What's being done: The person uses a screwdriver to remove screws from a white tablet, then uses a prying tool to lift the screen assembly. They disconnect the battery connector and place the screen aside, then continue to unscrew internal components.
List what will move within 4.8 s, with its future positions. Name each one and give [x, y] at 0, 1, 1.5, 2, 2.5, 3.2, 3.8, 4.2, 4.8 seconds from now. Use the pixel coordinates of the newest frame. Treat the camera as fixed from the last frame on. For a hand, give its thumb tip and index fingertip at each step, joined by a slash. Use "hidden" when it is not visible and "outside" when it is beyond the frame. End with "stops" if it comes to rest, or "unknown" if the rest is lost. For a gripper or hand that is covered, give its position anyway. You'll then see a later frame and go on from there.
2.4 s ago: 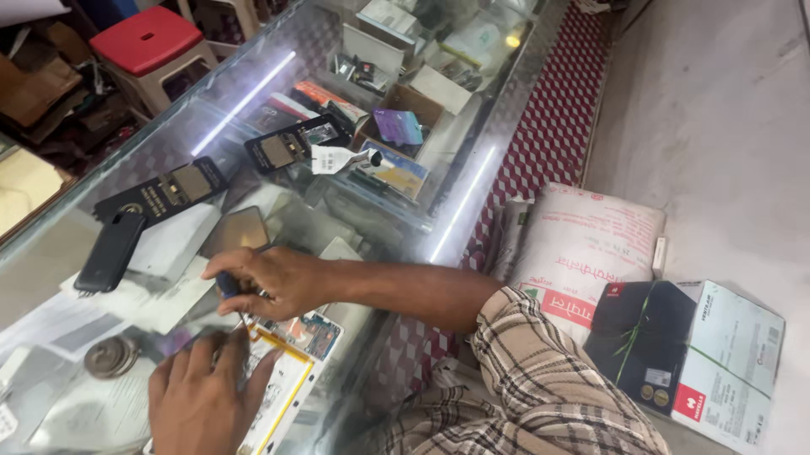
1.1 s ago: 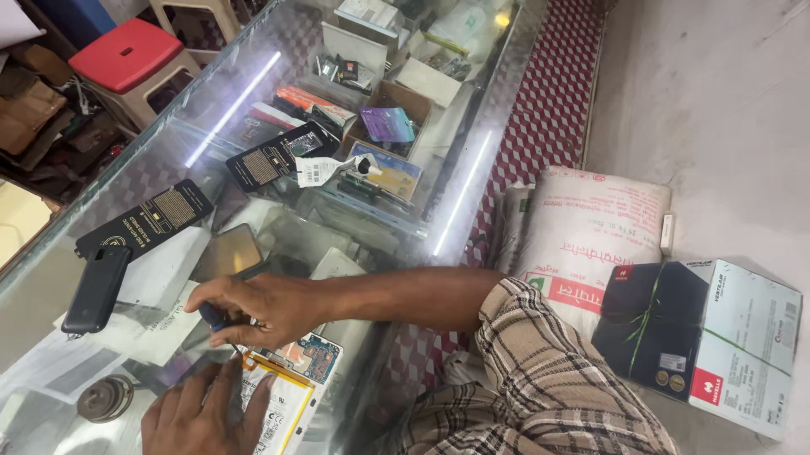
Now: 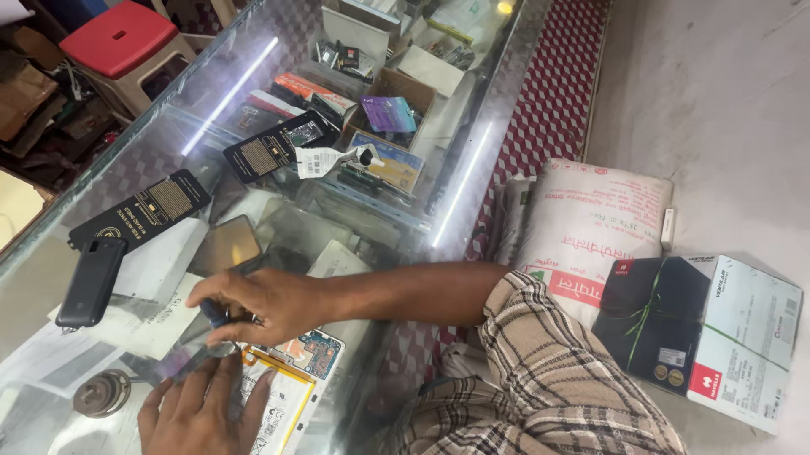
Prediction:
blue-handled screwdriver: [220, 321] [221, 315] [213, 318] [223, 296] [224, 302] [219, 316] [219, 319] [219, 301] [237, 296]
left hand: [262, 383]/[228, 354] [263, 377]/[238, 357] [259, 378]/[233, 358] [264, 372]/[236, 352] [264, 373]/[236, 355] [259, 377]/[233, 360] [261, 382]/[233, 356] [264, 377]/[232, 358] [276, 368]/[240, 360]
right hand: [217, 346]/[194, 296] [218, 341]/[190, 282] [218, 340]/[177, 287] [225, 317]/[193, 263] [230, 323]/[192, 271] [222, 341]/[182, 295] [226, 343]/[182, 299] [225, 320]/[189, 267] [248, 309]/[215, 267]

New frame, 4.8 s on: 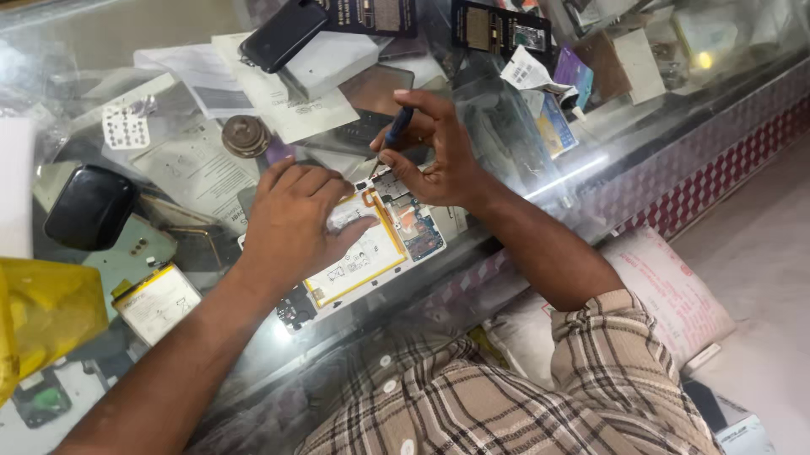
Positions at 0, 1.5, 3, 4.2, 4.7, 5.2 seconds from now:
blue-handled screwdriver: [391, 138] [364, 159] [363, 162] [352, 160] stops
left hand: [371, 224]/[348, 195] [354, 226]/[345, 192] [376, 272]/[348, 195] [373, 287]/[345, 199] [370, 282]/[349, 191] [371, 278]/[349, 190]
right hand: [384, 157]/[400, 97] [346, 181]/[360, 126] [352, 178]/[357, 127] [344, 182]/[341, 131] [338, 177]/[334, 118] [349, 177]/[345, 126]

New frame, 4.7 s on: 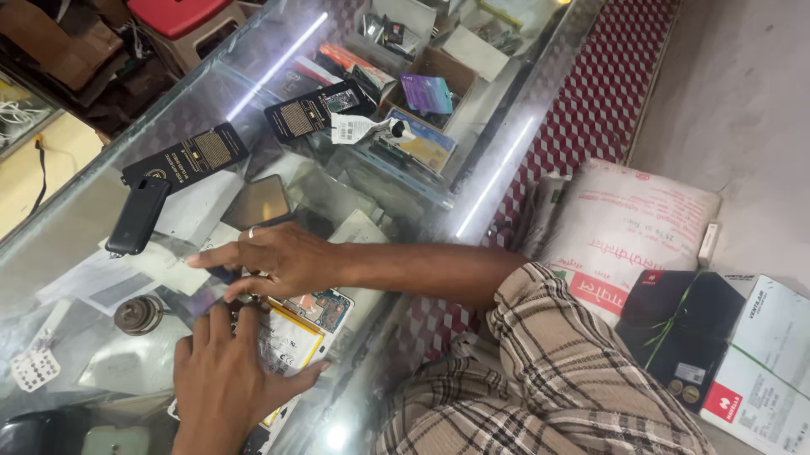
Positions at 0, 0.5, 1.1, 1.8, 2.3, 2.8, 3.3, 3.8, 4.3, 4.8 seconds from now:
blue-handled screwdriver: [230, 278] [229, 281] [234, 275] [226, 280] [227, 274] [239, 256] [240, 248] [229, 261] [225, 248] [241, 199]
white tablet: [270, 364] [265, 368] [263, 364] [262, 364] [260, 363] [256, 347] [252, 352] [260, 357] [258, 346] [257, 324]
left hand: [315, 372]/[254, 305] [314, 368]/[252, 304] [312, 369]/[249, 305] [311, 367]/[251, 311] [309, 368]/[248, 306] [313, 365]/[241, 306] [308, 371]/[234, 298] [307, 365]/[240, 298] [317, 357]/[245, 280] [311, 342]/[245, 297]
right hand: [232, 301]/[191, 261] [239, 297]/[199, 264] [237, 297]/[202, 250] [230, 300]/[191, 261] [239, 292]/[200, 248] [253, 271]/[224, 228] [248, 264]/[223, 217] [237, 278]/[202, 223] [242, 273]/[223, 256] [249, 220]/[217, 175]

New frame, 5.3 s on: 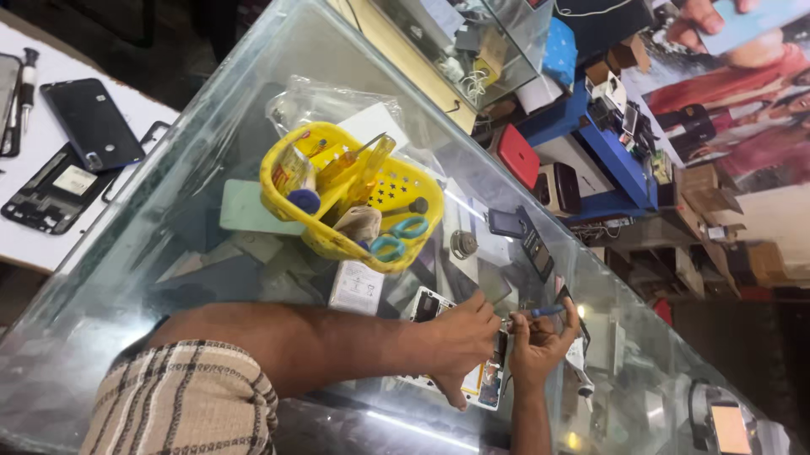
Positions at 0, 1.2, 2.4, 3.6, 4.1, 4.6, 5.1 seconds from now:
blue-handled screwdriver: [533, 313] [537, 340] [574, 364] hidden hidden [553, 360] [500, 321]
white tablet: [454, 349] [442, 367] [443, 369] [447, 369] [451, 371] [431, 361] [432, 361]
left hand: [454, 407]/[464, 341] [443, 425]/[485, 332] [443, 426]/[478, 347] [438, 416]/[488, 340] [444, 418]/[491, 342] [423, 411]/[464, 337] [423, 406]/[469, 331]
right hand: [518, 316]/[565, 298] [517, 340]/[570, 337] [554, 355]/[609, 363] unknown

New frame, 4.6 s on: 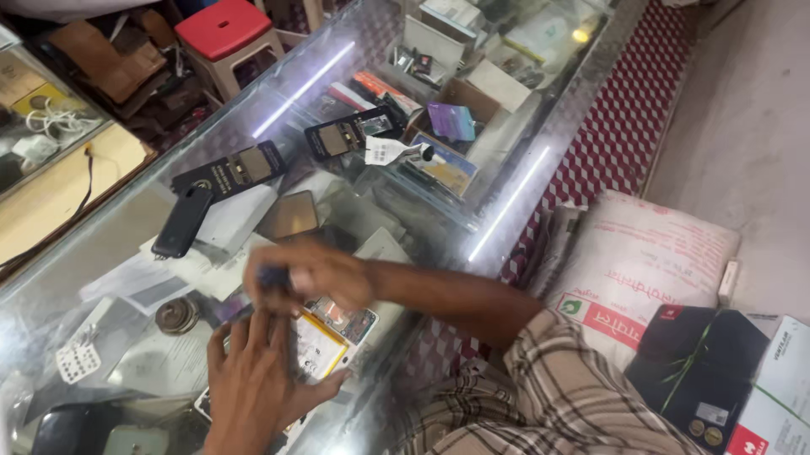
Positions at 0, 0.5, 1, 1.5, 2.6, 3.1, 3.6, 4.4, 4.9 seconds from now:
blue-handled screwdriver: [272, 279] [265, 272] [263, 274] [254, 287] [250, 307] [251, 309] [247, 311] [246, 312] [278, 269]
left hand: [341, 380]/[285, 308] [338, 377]/[279, 300] [334, 377]/[276, 304] [335, 379]/[271, 310] [333, 384]/[269, 316] [335, 382]/[272, 317] [335, 378]/[272, 318] [341, 375]/[269, 317] [341, 363]/[285, 301]
right hand: [298, 286]/[274, 306] [266, 286]/[246, 269] [264, 289]/[247, 269] [264, 299]/[244, 281] [267, 315]/[241, 298] [268, 319]/[241, 300] [268, 319]/[239, 301] [269, 321]/[239, 304] [275, 282]/[263, 258]

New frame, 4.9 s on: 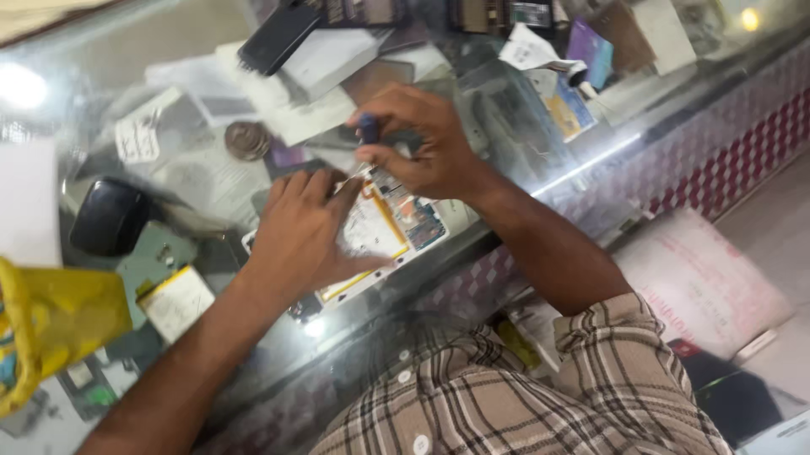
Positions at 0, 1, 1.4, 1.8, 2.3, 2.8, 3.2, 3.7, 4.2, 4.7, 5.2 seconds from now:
blue-handled screwdriver: [368, 139] [402, 105] [385, 116] hidden hidden hidden [382, 111] stops
white tablet: [347, 240] [350, 232] [263, 228] [325, 235] [328, 239] [336, 234] [347, 225] [358, 256] [354, 259] [358, 266] [358, 268]
left hand: [385, 267]/[351, 178] [383, 279]/[352, 174] [211, 264]/[286, 162] [240, 229]/[343, 181] [245, 229]/[350, 183] [266, 223]/[357, 185] [294, 207]/[376, 170] [327, 216]/[405, 210] [328, 217]/[402, 212] [338, 224]/[398, 215] [343, 223]/[399, 206]
right hand: [358, 153]/[357, 120] [397, 116]/[383, 80] [378, 136]/[375, 100] [370, 143]/[362, 121] [376, 140]/[370, 131] [379, 142]/[370, 132] [387, 128]/[376, 124] [397, 147]/[387, 140] [396, 159]/[391, 148] [406, 154]/[397, 151] [416, 156]/[406, 147]

